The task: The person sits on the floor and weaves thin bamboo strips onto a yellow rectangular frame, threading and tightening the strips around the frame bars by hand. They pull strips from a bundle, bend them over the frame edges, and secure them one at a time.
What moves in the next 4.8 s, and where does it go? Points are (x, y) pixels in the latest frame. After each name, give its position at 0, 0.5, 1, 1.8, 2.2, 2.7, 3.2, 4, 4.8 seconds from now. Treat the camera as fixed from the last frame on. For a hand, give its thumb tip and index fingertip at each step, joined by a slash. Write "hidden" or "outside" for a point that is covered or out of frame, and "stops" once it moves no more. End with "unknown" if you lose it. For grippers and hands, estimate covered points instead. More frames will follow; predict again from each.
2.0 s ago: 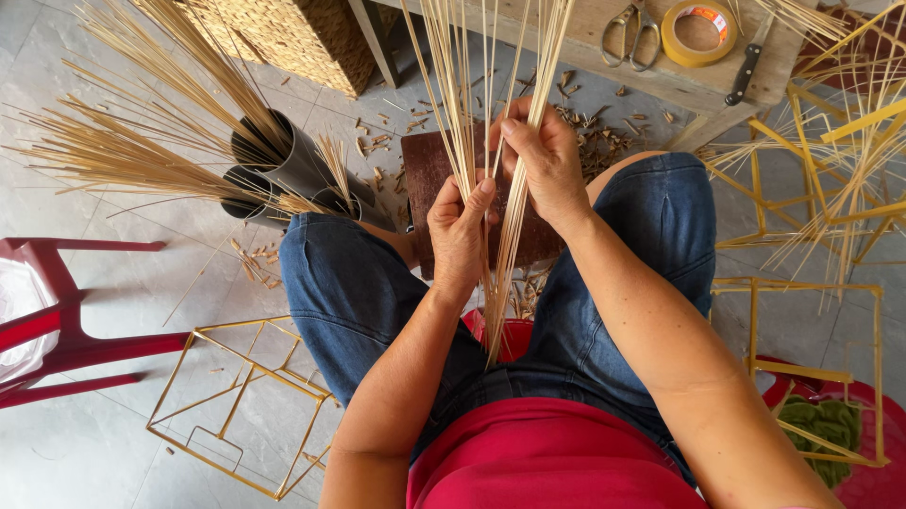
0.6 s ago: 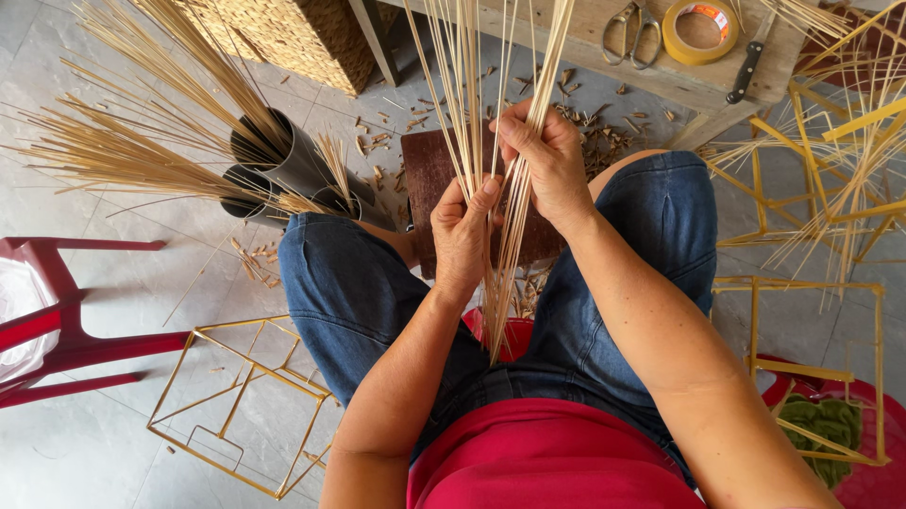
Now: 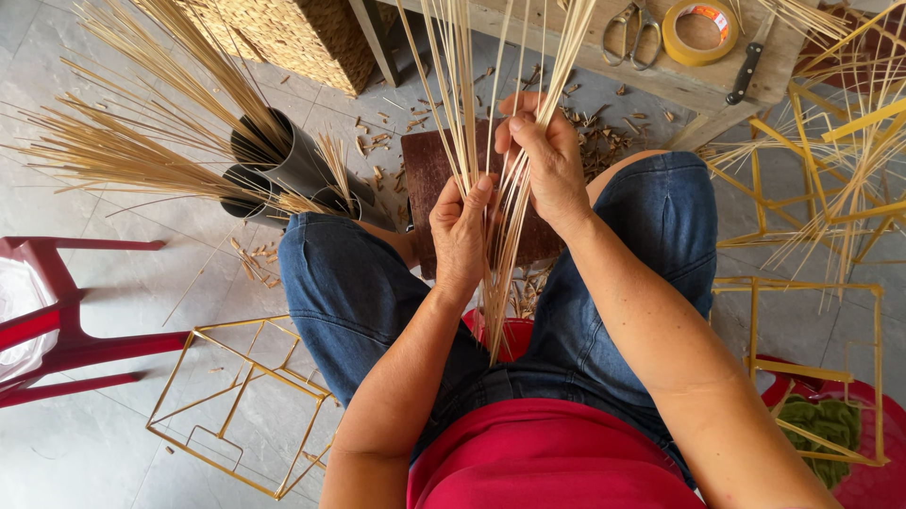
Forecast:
small bundle of pale bamboo sticks: (527, 158) (588, 159) (652, 213) (714, 264) (726, 260) (757, 265) (751, 251) (715, 237) (715, 237)
bundle of long bamboo sticks: (469, 163) (418, 134) (425, 170) (431, 171) (429, 175) (430, 177) (417, 162) (460, 149) (404, 80)
yellow rectangular wire frame: (796, 368) (796, 368) (796, 368) (791, 347) (784, 341) (776, 329) stops
left hand: (481, 180)/(491, 183) (449, 176)/(460, 177) (431, 184)/(452, 186) (439, 186)/(453, 187) (436, 188)/(451, 190) (436, 188)/(451, 190) (425, 189)/(448, 182) (465, 175)/(490, 176) (430, 94)/(452, 81)
right hand: (517, 119)/(507, 120) (633, 68)/(603, 92) unknown

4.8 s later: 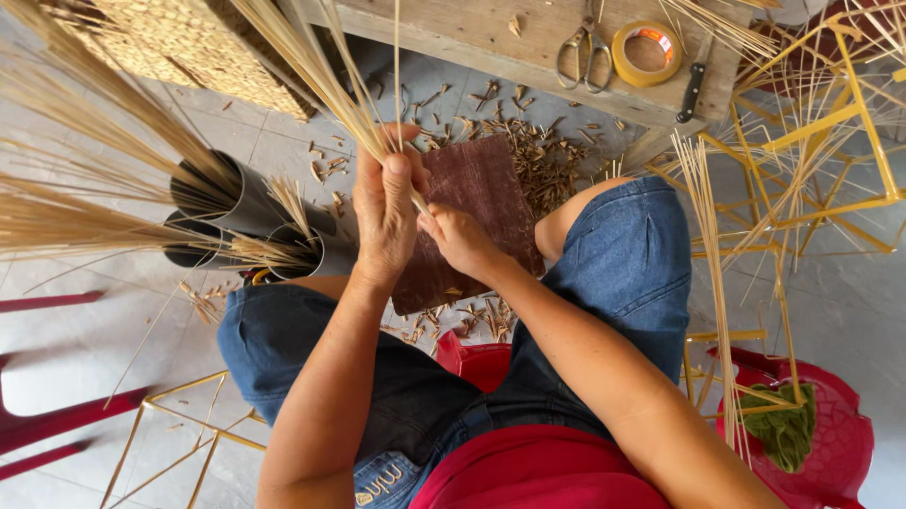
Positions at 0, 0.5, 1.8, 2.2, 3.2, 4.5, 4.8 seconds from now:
bundle of long bamboo sticks: (361, 127) (245, 141) hidden (179, 135) (190, 134) (229, 181) (229, 181)
left hand: (394, 151)/(414, 133) (286, 160)/(322, 148) unknown
right hand: (414, 215)/(416, 219) (401, 235)/(404, 248) (401, 232)/(392, 210) (220, 197)/(193, 133) (239, 182)/(231, 158) (433, 241)/(420, 223) (430, 247)/(416, 230)

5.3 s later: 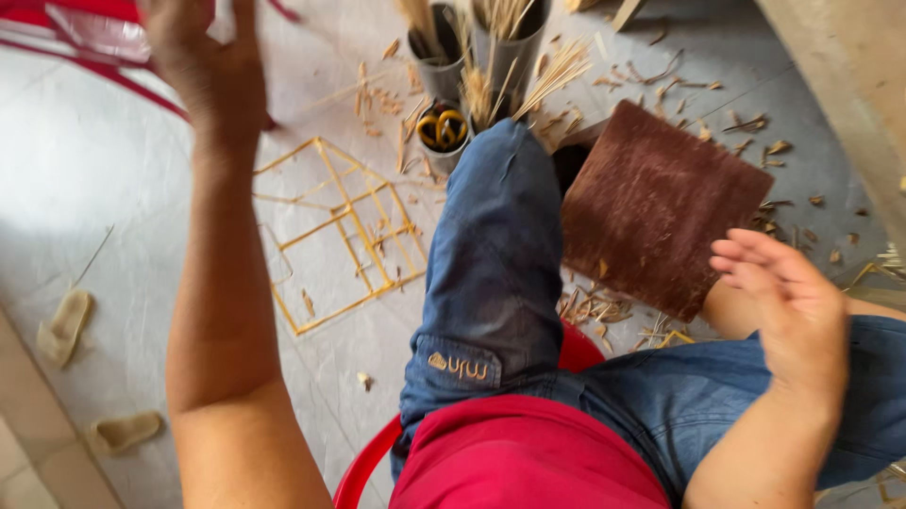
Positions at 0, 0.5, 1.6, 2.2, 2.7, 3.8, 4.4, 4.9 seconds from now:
yellow rectangular wire frame: (337, 233) (337, 233) hidden (585, 236) (620, 234) (628, 238) (591, 251) (568, 254)
left hand: (216, 19)/(193, 11) (285, 268)/(288, 261) unknown
right hand: (743, 267)/(739, 238) (770, 319)/(768, 294) (716, 397)/(724, 352) (760, 419)/(754, 375) (641, 395)/(637, 364) (847, 350)/(846, 321) unknown

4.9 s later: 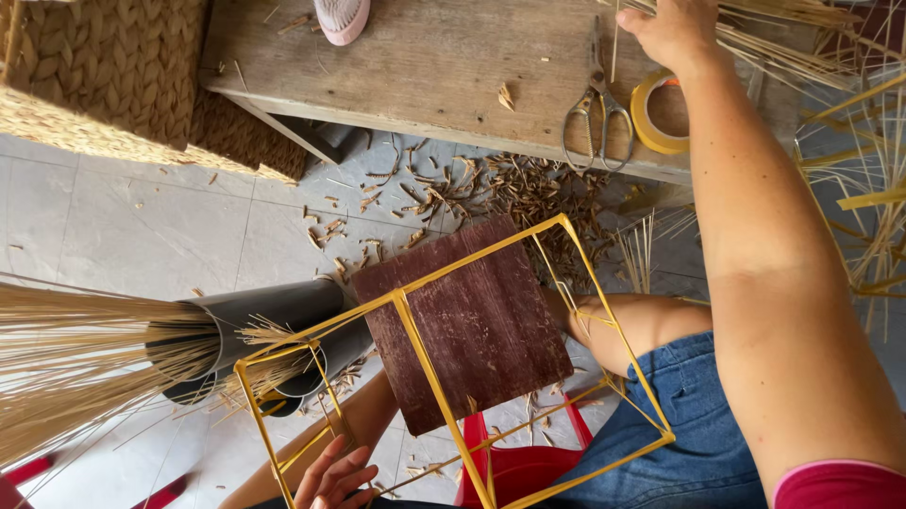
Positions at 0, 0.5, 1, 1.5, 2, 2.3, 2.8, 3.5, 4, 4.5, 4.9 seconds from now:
yellow rectangular wire frame: (446, 382) (449, 374) (446, 371) (436, 421) (436, 421) (436, 421) (436, 421) (436, 421) (440, 421) (440, 422) (437, 430)
flat tan weaving strip: hidden (717, 1) (798, 109) (504, 478) (473, 484) outside outside outside outside outside outside
left hand: (319, 484)/(338, 444) (322, 486)/(334, 441) (296, 505)/(300, 460) outside outside outside outside outside outside outside outside

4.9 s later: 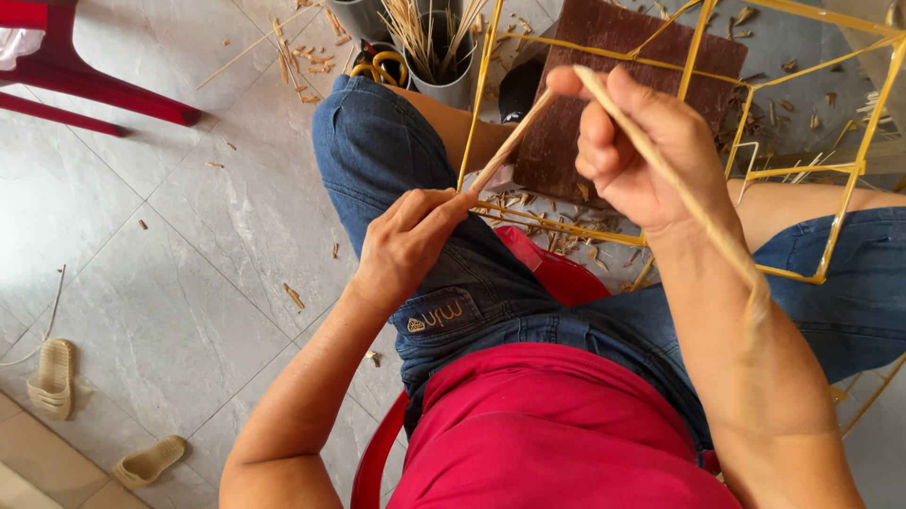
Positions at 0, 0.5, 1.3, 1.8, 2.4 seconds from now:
yellow rectangular wire frame: (672, 127) (670, 131) (681, 127) (673, 139) (653, 124)
flat tan weaving strip: (623, 120) (535, 84) (677, 127) (551, 32) outside
left hand: (456, 214)/(467, 192) (469, 209)/(469, 196) (476, 216)/(479, 203) (482, 225)/(478, 224) (462, 202)/(464, 188)
right hand: (630, 68)/(564, 85) (498, 252)/(500, 201) (716, 118)/(639, 136) (780, 214)/(759, 193) (879, 391)/(883, 385)

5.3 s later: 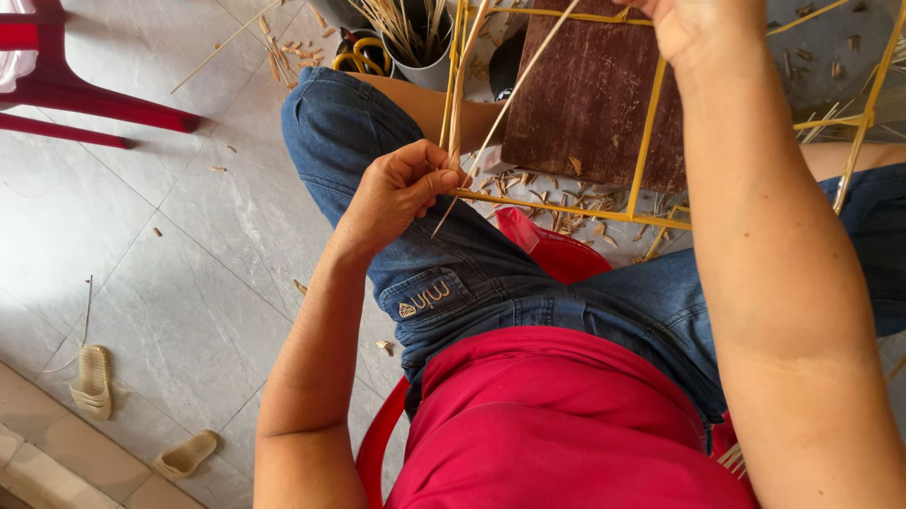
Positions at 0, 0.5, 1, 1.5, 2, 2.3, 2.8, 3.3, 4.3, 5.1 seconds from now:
flat tan weaving strip: (470, 42) (468, 43) (456, 52) (456, 51) (475, 42) (474, 45) (523, 106) (467, 243) (503, 92) (554, 261)
single thin bamboo stick: hidden hidden (471, 135) (463, 147) (475, 121) (490, 132) (455, 134) (446, 132) (458, 135) (461, 139)
left hand: (455, 172)/(456, 176) (455, 171)/(453, 172) (456, 167)/(455, 158) (454, 169)/(439, 105) (456, 168)/(453, 110) (459, 173)/(473, 170) (461, 183)/(455, 188) (456, 189)/(449, 188) (440, 186)/(432, 165) (460, 181)/(452, 147)

